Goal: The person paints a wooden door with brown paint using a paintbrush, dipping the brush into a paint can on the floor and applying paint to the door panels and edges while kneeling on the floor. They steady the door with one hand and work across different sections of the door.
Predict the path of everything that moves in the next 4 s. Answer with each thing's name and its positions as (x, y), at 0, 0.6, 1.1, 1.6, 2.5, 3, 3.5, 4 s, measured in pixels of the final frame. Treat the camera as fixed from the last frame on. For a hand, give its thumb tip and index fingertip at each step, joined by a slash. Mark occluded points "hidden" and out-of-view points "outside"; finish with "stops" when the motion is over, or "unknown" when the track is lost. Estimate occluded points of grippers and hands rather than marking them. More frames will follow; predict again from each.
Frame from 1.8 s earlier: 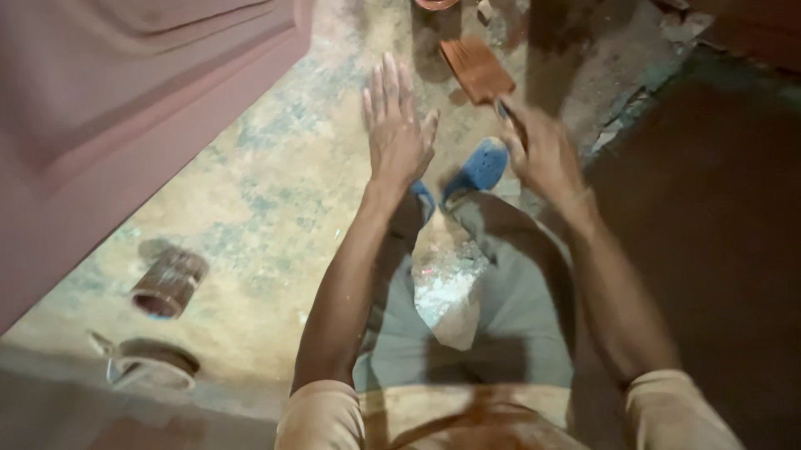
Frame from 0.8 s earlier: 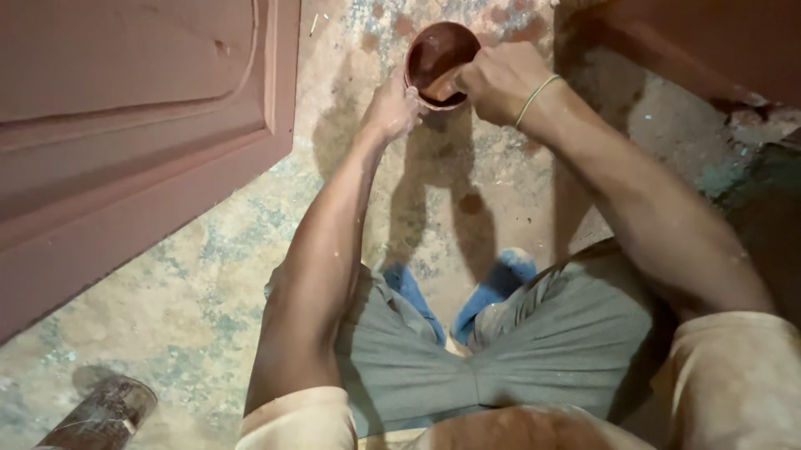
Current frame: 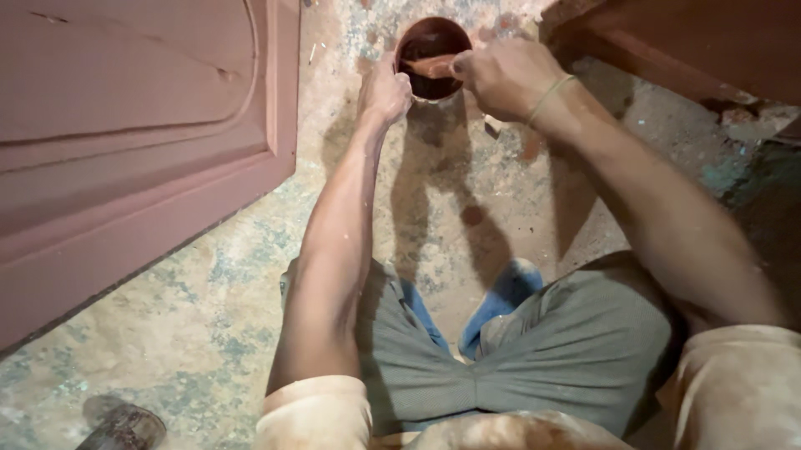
wide paintbrush: (437, 66) (459, 42) (444, 28) outside outside outside outside (160, 64)
paneled wooden door: (131, 119) (131, 119) outside outside outside outside outside outside
left hand: (401, 72)/(406, 50) (273, 157)/(249, 119) (172, 181)/(136, 165) (97, 158)/outside (0, 144)/outside (1, 141)/outside (39, 138)/outside (62, 146)/outside
right hand: (474, 66)/(449, 63) (509, 76)/(497, 37) (516, 37)/(485, 12) outside outside outside (102, 81)/outside (227, 99)/(199, 65)

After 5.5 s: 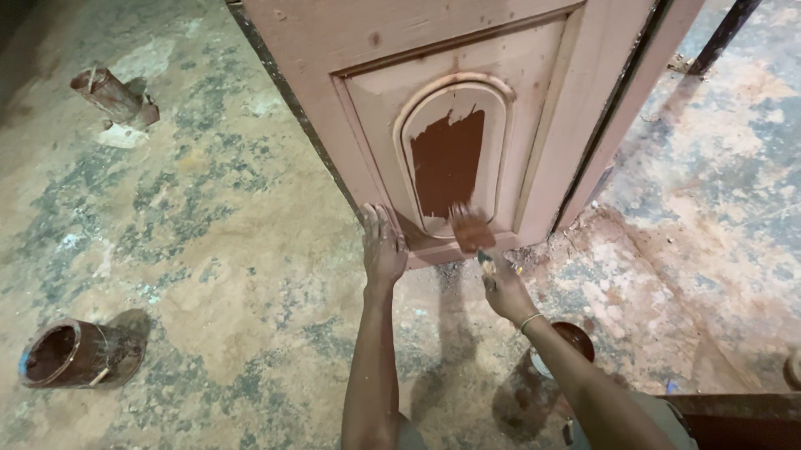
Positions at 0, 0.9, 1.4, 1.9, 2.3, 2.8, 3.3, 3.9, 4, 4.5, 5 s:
wide paintbrush: (474, 235) (493, 249) (510, 169) (493, 216) (488, 175) (442, 218) (415, 211) (396, 190) (387, 186) (404, 268) (364, 181)
left hand: (401, 226)/(376, 191) (402, 226)/(375, 192) (402, 228)/(375, 191) (402, 226)/(375, 190) (402, 229)/(375, 192) (399, 229)/(375, 191) (385, 226)/(362, 192) (360, 212)/(337, 190) (351, 212)/(331, 195) (337, 208)/(335, 196) (321, 211)/(332, 191)
right hand: (484, 272)/(484, 245) (506, 271)/(507, 242) (509, 228)/(526, 199) (508, 253)/(510, 231) (497, 235)/(504, 203) (458, 267)/(457, 232) (433, 267)/(421, 227) (411, 254)/(414, 219) (402, 255)/(403, 213) (404, 299)/(402, 269) (387, 248)/(389, 211)

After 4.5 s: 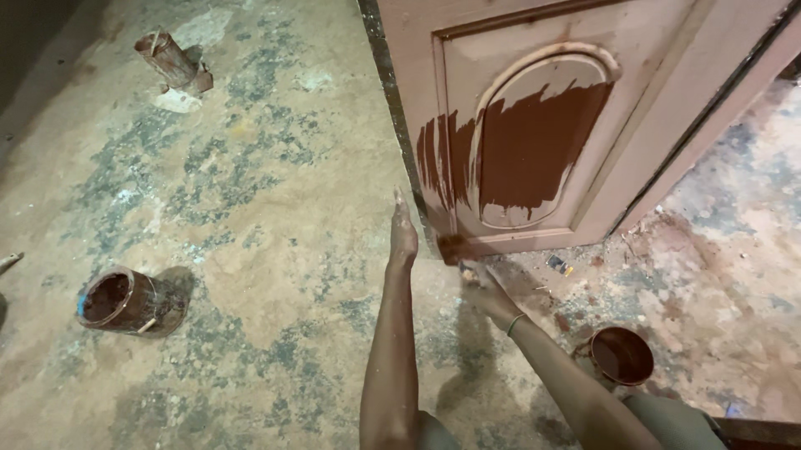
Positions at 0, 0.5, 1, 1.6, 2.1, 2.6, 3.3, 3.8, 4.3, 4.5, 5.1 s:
wide paintbrush: (457, 252) (444, 153) (453, 261) (462, 168) (456, 246) (460, 226) (489, 195) (481, 228) (484, 230) (483, 263) (471, 249)
paneled wooden door: (548, 100) (551, 93) (549, 99) (549, 114) (549, 114) (549, 114) (545, 124) stops
left hand: (402, 182)/(397, 171) (386, 184)/(394, 166) (396, 203)/(402, 181) (389, 201)/(398, 178) (389, 203)/(399, 184) (385, 205)/(398, 187) (404, 202)/(411, 187) stops
right hand: (455, 284)/(454, 253) (462, 225)/(464, 188) (452, 283)/(451, 269) (473, 232)/(471, 204) (465, 270)/(460, 254) (477, 258)/(469, 248) (505, 240)/(497, 212) (494, 257)/(483, 250) (497, 263)/(487, 247) (486, 272)/(485, 278) (478, 266)/(474, 259)

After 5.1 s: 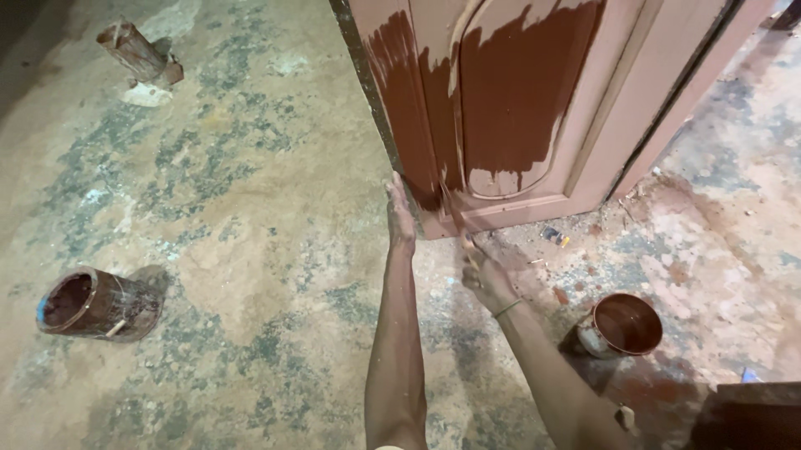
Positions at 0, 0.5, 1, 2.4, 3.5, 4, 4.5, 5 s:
wide paintbrush: (457, 220) (458, 168) (470, 207) (454, 208) (574, 189) (485, 206) (474, 213) (590, 207)
paneled wooden door: (526, 75) (525, 80) (524, 80) (526, 79) (517, 106) stops
left hand: (382, 169)/(394, 155) (382, 171)/(395, 159) (379, 172)/(390, 158) (382, 171)/(393, 159) (365, 175)/(369, 161) (361, 178)/(367, 164) (376, 176)/(379, 164) (375, 178)/(379, 166)
right hand: (465, 238)/(461, 231) (478, 221)/(472, 192) (478, 233)/(473, 223) (475, 256)/(477, 220) (545, 221)/(570, 204) (480, 261)/(500, 217) (481, 250)/(481, 227) (568, 232)/(593, 215)

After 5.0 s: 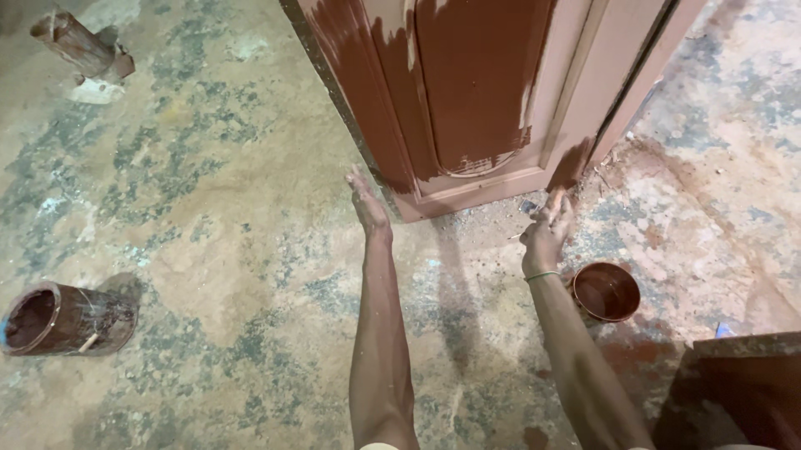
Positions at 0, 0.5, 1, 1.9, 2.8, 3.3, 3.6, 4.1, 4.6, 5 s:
wide paintbrush: (564, 176) (431, 212) (483, 195) (425, 232) (428, 156) (405, 116) (408, 159) (583, 66) (509, 125) (481, 186)
paneled wooden door: (481, 69) (481, 69) (481, 69) (481, 69) (481, 69) (474, 88) (482, 83) (487, 53) (479, 83) (484, 78)
left hand: (342, 163)/(347, 150) (338, 168)/(347, 152) (353, 183)/(361, 177) (350, 209)/(367, 206) (346, 202)/(368, 195) (367, 201)/(387, 189) (371, 197)/(382, 187) (383, 171)/(387, 164) (379, 163)/(370, 159) (371, 184)/(381, 178)
right hand: (544, 204)/(568, 185) (455, 250)/(451, 231) (481, 225)/(485, 202) (435, 250)/(430, 222) (447, 206)/(448, 183) (432, 178)/(431, 139) (425, 218)/(429, 178) (556, 129)/(578, 98) (500, 182)/(517, 152) (479, 217)/(489, 202)

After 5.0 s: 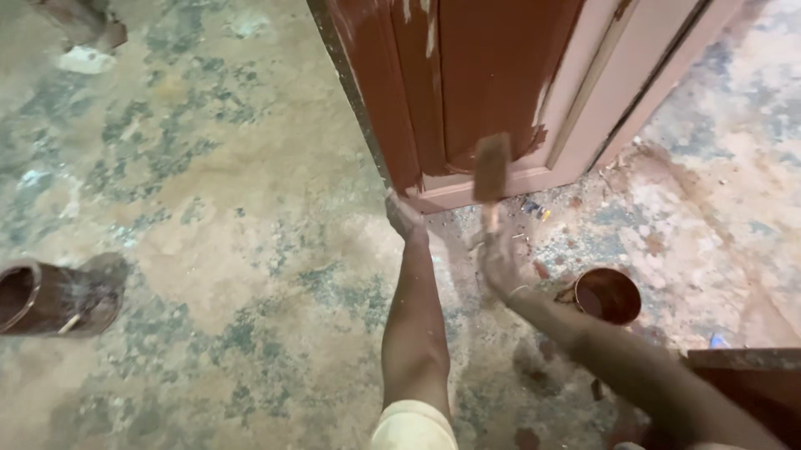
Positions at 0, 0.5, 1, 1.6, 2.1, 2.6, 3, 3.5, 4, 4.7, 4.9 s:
wide paintbrush: (491, 185) (435, 226) (583, 185) (553, 188) (429, 225) (553, 186) (440, 205) (447, 221) (457, 162) (450, 153) (444, 177)
paneled wooden door: (503, 72) (495, 57) (485, 61) (491, 64) (492, 56) (491, 57) (493, 61) (501, 55) (506, 59) (503, 54) (505, 52)
left hand: (377, 176)/(386, 171) (357, 172)/(359, 164) (396, 162)/(386, 157) (390, 160)/(387, 154) (389, 159)/(393, 158) (387, 158)/(390, 153) (386, 158)/(394, 151) (385, 159)/(393, 154) (380, 162)/(390, 160) stops
right hand: (487, 217)/(497, 202) (451, 243)/(451, 229) (555, 203)/(583, 185) (548, 193)/(551, 194) (443, 238)/(439, 234) (549, 191)/(538, 187) (449, 237)/(449, 220) (458, 246)/(445, 203) (462, 207)/(467, 178) (468, 209)/(468, 181) (463, 217)/(462, 191)

